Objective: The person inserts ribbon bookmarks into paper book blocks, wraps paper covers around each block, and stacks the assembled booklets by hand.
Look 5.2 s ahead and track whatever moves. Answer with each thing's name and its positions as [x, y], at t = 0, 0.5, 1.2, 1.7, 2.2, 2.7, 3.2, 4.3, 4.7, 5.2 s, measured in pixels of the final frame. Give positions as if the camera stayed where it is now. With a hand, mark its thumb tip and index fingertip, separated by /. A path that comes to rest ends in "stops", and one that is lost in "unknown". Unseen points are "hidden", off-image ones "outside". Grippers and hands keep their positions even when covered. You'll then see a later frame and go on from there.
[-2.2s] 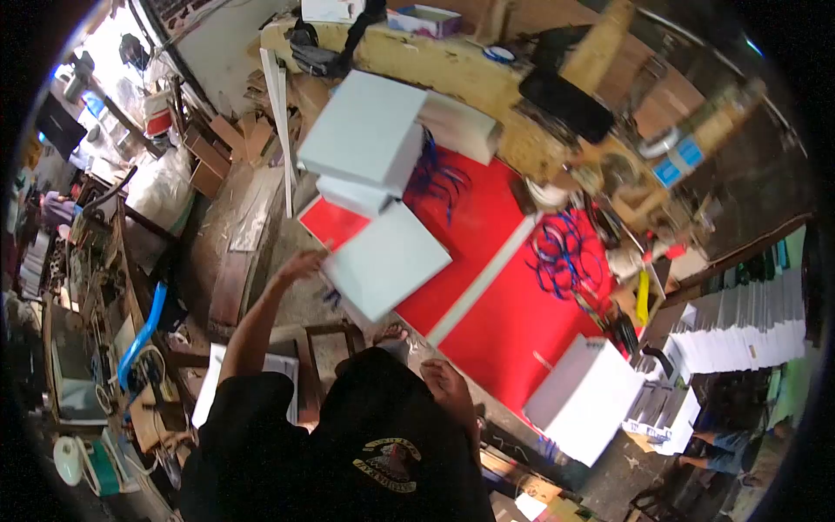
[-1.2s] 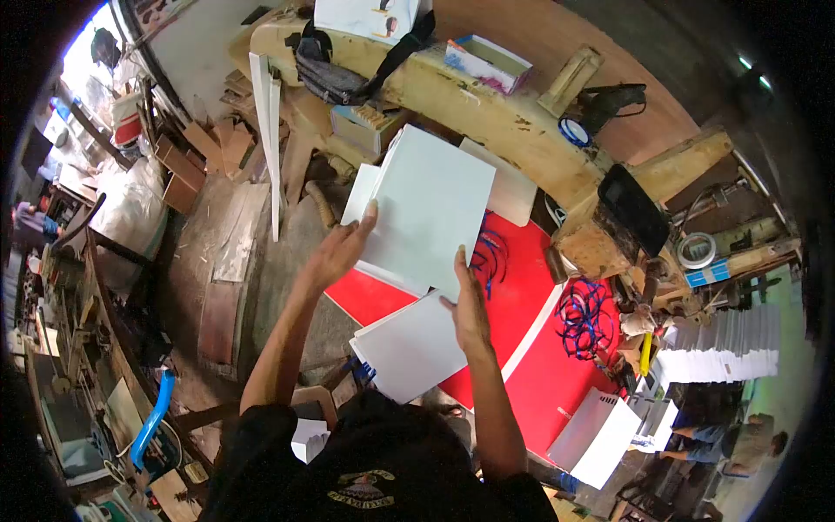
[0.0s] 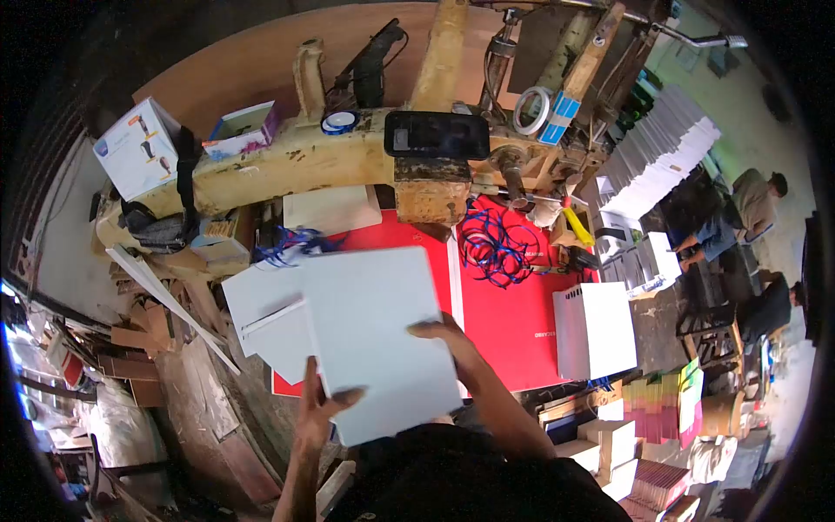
stack of white book blocks: [378, 339] [552, 307] [518, 315] [510, 327] [496, 358] [490, 351] [506, 343] [522, 345] stops
left hand: [343, 388]/[326, 353] [349, 377]/[331, 298] [324, 346]/[302, 288] [419, 308]/[417, 311] [502, 255]/[509, 277] [528, 246]/[513, 220] [480, 344]/[466, 331] [526, 319]/[509, 292] stops
right hand: [411, 332]/[401, 326] [563, 336]/[600, 296] [522, 338]/[548, 297] [514, 356]/[538, 319] [526, 371]/[524, 351] [515, 347]/[509, 334] [522, 353]/[521, 337] [475, 290]/[471, 288] [508, 270]/[499, 268] [506, 272]/[500, 271]

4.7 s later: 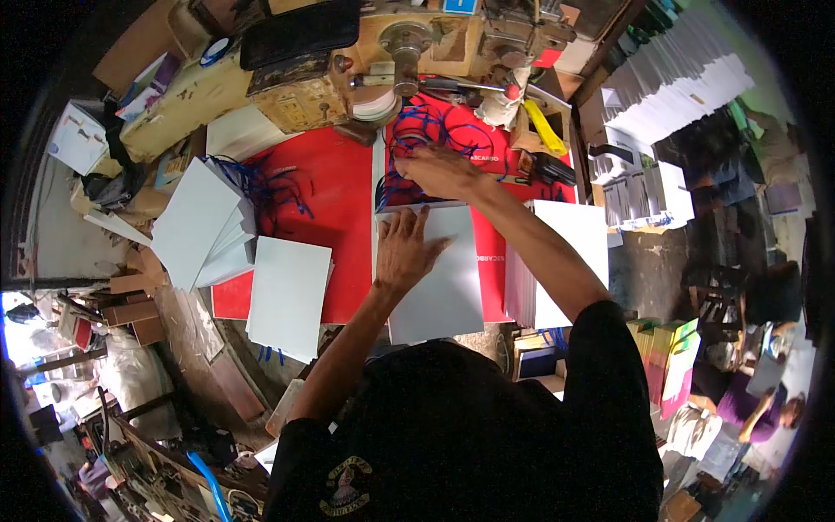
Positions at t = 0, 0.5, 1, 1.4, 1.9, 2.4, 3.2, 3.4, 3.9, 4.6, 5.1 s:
white book block: [433, 274] [433, 274] [423, 280] [435, 274] [424, 276] [326, 301] [286, 310] [286, 310] [286, 310] [286, 310] hidden
white book block: hidden hidden hidden hidden hidden [431, 272] [431, 272] [431, 272] [432, 277] [372, 281] [285, 296]
blue ribbon bookmark: hidden [395, 181] [423, 269] [450, 343] hidden hidden hidden hidden hidden hidden hidden
blue ribbon bookmark: hidden hidden hidden hidden hidden hidden [432, 192] [433, 184] [425, 343] hidden hidden
left hand: [449, 242]/[424, 205] [450, 240]/[425, 207] [376, 231]/[367, 217] [428, 253]/[392, 225] [388, 291]/[367, 279] [276, 315]/[276, 306] [449, 258]/[422, 207] [447, 254]/[425, 212] [446, 235]/[425, 215] [315, 304]/[307, 287] [247, 316]/[249, 319]
right hand: [421, 178]/[412, 175] [424, 180]/[416, 178] [452, 310]/[451, 304] [468, 348]/[477, 352] [461, 307]/[464, 302] [428, 311]/[427, 304] [461, 183]/[454, 181] [471, 177]/[462, 171] [430, 354]/[430, 349] [398, 348]/[396, 321] [296, 377]/[280, 354]

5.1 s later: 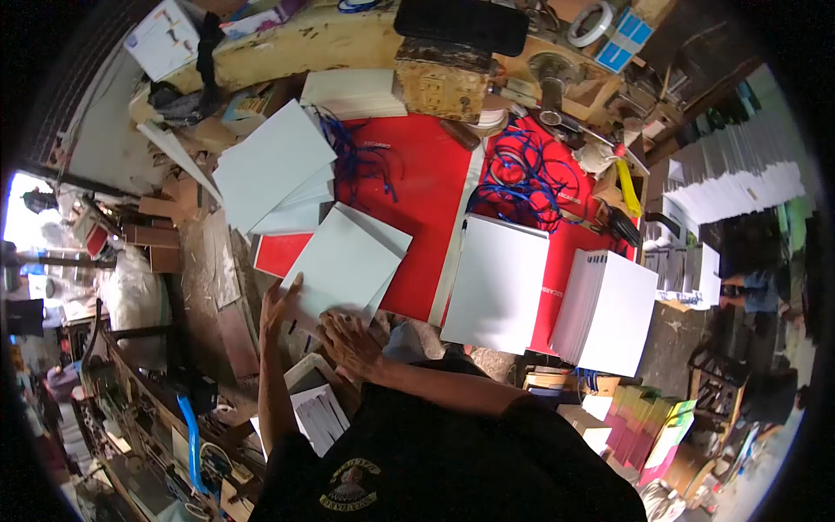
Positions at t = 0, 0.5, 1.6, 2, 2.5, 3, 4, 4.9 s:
white book block: [497, 283] [497, 283] [502, 289] [496, 286] [363, 270] [361, 269] [361, 269] hidden
white book block: hidden hidden hidden hidden [499, 283] [499, 283] [508, 283] [357, 271]
blue ribbon bookmark: hidden [476, 204] [472, 354] hidden hidden hidden hidden hidden
blue ribbon bookmark: hidden hidden hidden hidden [479, 203] [512, 195] [479, 347] hidden
left hand: [302, 278]/[298, 281] [399, 289]/[390, 271] [519, 248]/[505, 224] [474, 270]/[460, 259] [340, 255]/[321, 240] [524, 262]/[517, 215] [526, 237]/[518, 218] [406, 257]/[397, 231]
right hand: [332, 354]/[324, 326] [478, 209]/[472, 198] [476, 368]/[475, 366] [523, 329]/[538, 312] [488, 211]/[484, 204] [548, 186]/[547, 180] [482, 362]/[485, 358] [483, 201]/[473, 196]

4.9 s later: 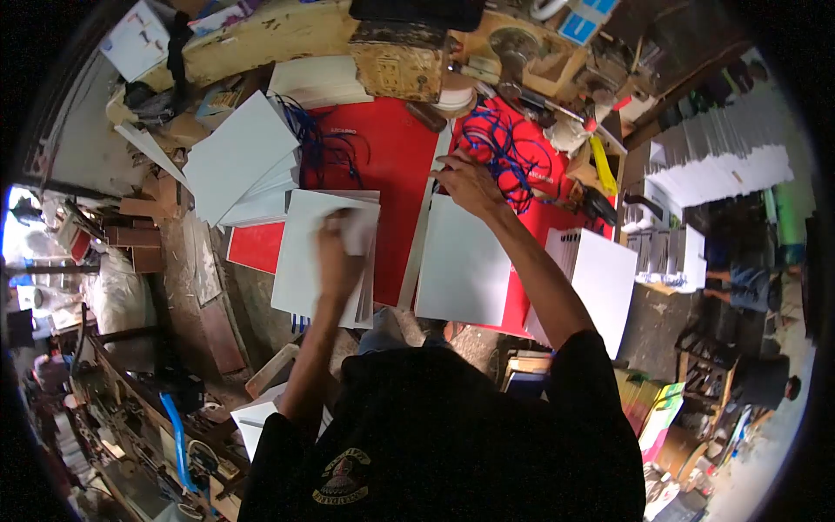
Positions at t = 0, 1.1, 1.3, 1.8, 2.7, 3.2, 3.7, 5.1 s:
white book block: [465, 261] [473, 263] [467, 262] [429, 264] [323, 256] [323, 256] [323, 256] hidden
white book block: hidden hidden hidden hidden [471, 265] [471, 268] [459, 269] [313, 252]
blue ribbon bookmark: hidden hidden hidden hidden [504, 185] [451, 337] hidden hidden
left hand: [369, 240]/[358, 214] [471, 237]/[454, 198] [439, 260]/[421, 235] [394, 264]/[384, 250] [483, 246]/[481, 200] [488, 244]/[482, 203] [424, 269]/[410, 255] [461, 279]/[471, 215]
right hand: [448, 181]/[438, 176] [473, 327]/[481, 314] [480, 300]/[499, 276] [461, 290]/[482, 267] [533, 190]/[524, 186] [464, 349]/[465, 346] [480, 300]/[500, 277] [547, 217]/[546, 214]

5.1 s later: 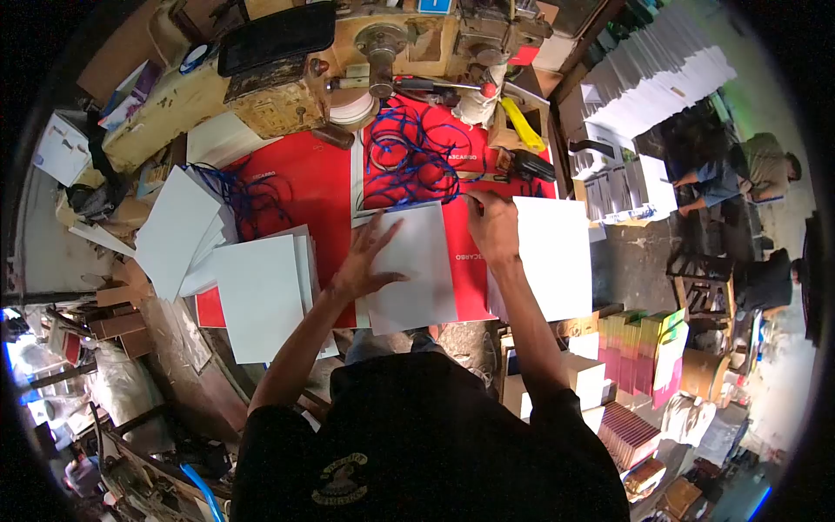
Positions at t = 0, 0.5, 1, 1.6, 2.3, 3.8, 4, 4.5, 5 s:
white book block: [407, 269] [407, 269] [407, 269] [407, 269] [404, 269] [250, 314] stops
blue ribbon bookmark: [424, 198] [391, 192] [360, 186] [371, 192] [407, 339] hidden hidden hidden hidden
blue ribbon bookmark: hidden hidden hidden hidden hidden [391, 191] [411, 194] [417, 187] [408, 333]
left hand: [405, 284]/[395, 220] [411, 299]/[389, 230] [413, 292]/[385, 213] [415, 270]/[383, 206] [401, 236]/[377, 212] [346, 267]/[337, 245] [418, 254]/[401, 202] [411, 236]/[396, 206] [410, 252]/[366, 208]
right hand: [469, 198]/[468, 195] [398, 205]/[392, 194] [382, 186]/[360, 179] [396, 175]/[386, 177] [418, 349]/[423, 346] [403, 174]/[414, 191] [429, 185]/[438, 190] [439, 182]/[440, 180] [420, 335]/[423, 330]

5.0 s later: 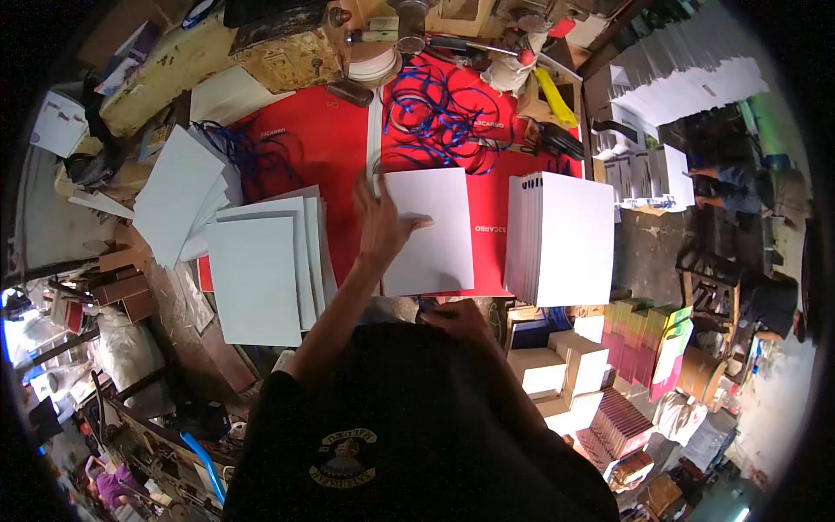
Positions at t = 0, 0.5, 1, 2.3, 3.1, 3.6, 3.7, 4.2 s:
white book block: [427, 232] [373, 250] [259, 272] [259, 272] hidden hidden hidden hidden
white book block: hidden hidden [408, 230] [421, 258] [256, 275] stops
white book block: hidden hidden hidden [418, 186] [418, 186] [424, 242] stops
blue ribbon bookmark: hidden hidden hidden hidden [398, 157] [432, 195] [431, 236] hidden
left hand: [428, 220]/[384, 170] [342, 248]/[335, 245] [336, 231]/[319, 206] [388, 229]/[364, 215] [430, 235]/[419, 179] [406, 211]/[392, 190] [389, 201]/[379, 190] [412, 250]/[384, 232]
right hand: [433, 309]/[436, 303] [434, 265]/[437, 250] [389, 143]/[386, 141] [459, 229]/[460, 223] [421, 145]/[423, 144] [469, 204]/[469, 200] [461, 256]/[462, 253] [461, 269]/[478, 248]

